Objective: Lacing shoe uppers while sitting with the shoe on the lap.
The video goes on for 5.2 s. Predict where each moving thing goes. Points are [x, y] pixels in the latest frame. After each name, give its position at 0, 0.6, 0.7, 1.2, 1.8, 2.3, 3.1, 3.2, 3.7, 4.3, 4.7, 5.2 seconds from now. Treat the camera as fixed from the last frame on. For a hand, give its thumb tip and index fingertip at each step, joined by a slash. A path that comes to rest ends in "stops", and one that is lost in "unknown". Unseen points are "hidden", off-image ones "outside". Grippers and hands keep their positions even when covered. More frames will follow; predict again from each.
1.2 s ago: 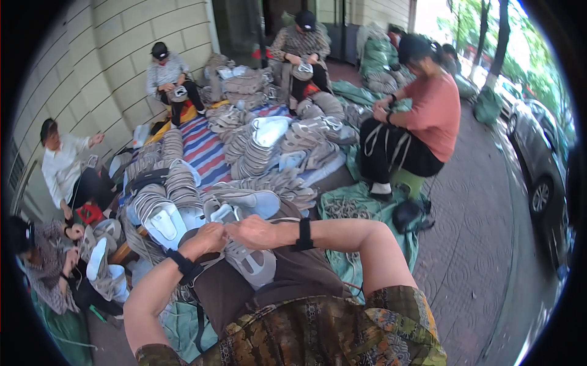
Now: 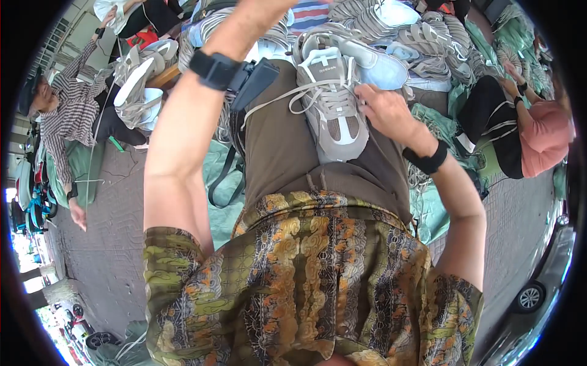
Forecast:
grey shoelace: [326, 93] [328, 90] [329, 88] [324, 90] [319, 91] [316, 94] [327, 97] [329, 96] [334, 91] [334, 92] [336, 85] [337, 84]
left hand: outside [286, 94]/[287, 97] [284, 96]/[284, 99] [237, 102]/[236, 104] [223, 131]/[224, 134] [169, 170]/[176, 178] [315, 104]/[307, 97] [315, 99]/[309, 95] [313, 99]/[316, 88] [300, 76]/[308, 66] [300, 100]/[312, 89] [297, 84]/[302, 75]
right hand: [362, 105]/[359, 95] [375, 77]/[375, 74] [375, 68]/[375, 67] [366, 69]/[368, 86] [350, 71]/[355, 72] [354, 89]/[360, 90] [340, 88]/[338, 81] [339, 85]/[342, 80] [381, 79]/[388, 78] [383, 95]/[387, 99] [407, 61]/[407, 71] [432, 60]/[438, 67]

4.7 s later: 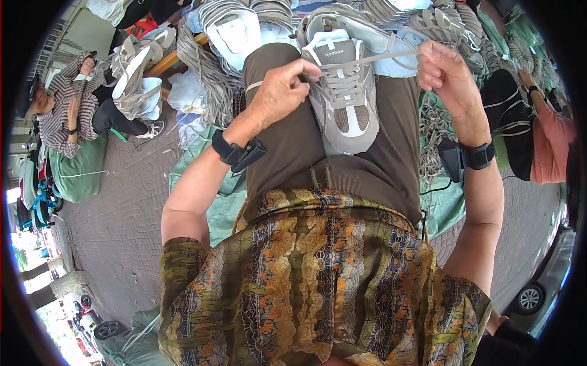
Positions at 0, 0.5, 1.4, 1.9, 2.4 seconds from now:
left hand: [304, 89]/[317, 76] [301, 70]/[306, 61] [251, 82]/[251, 77] [227, 92]/[229, 84] [188, 125]/[190, 125]
right hand: [424, 49]/[424, 60] [449, 48]/[454, 56] [474, 90]/[473, 89] [498, 119]/[499, 119] [505, 142]/[505, 142]

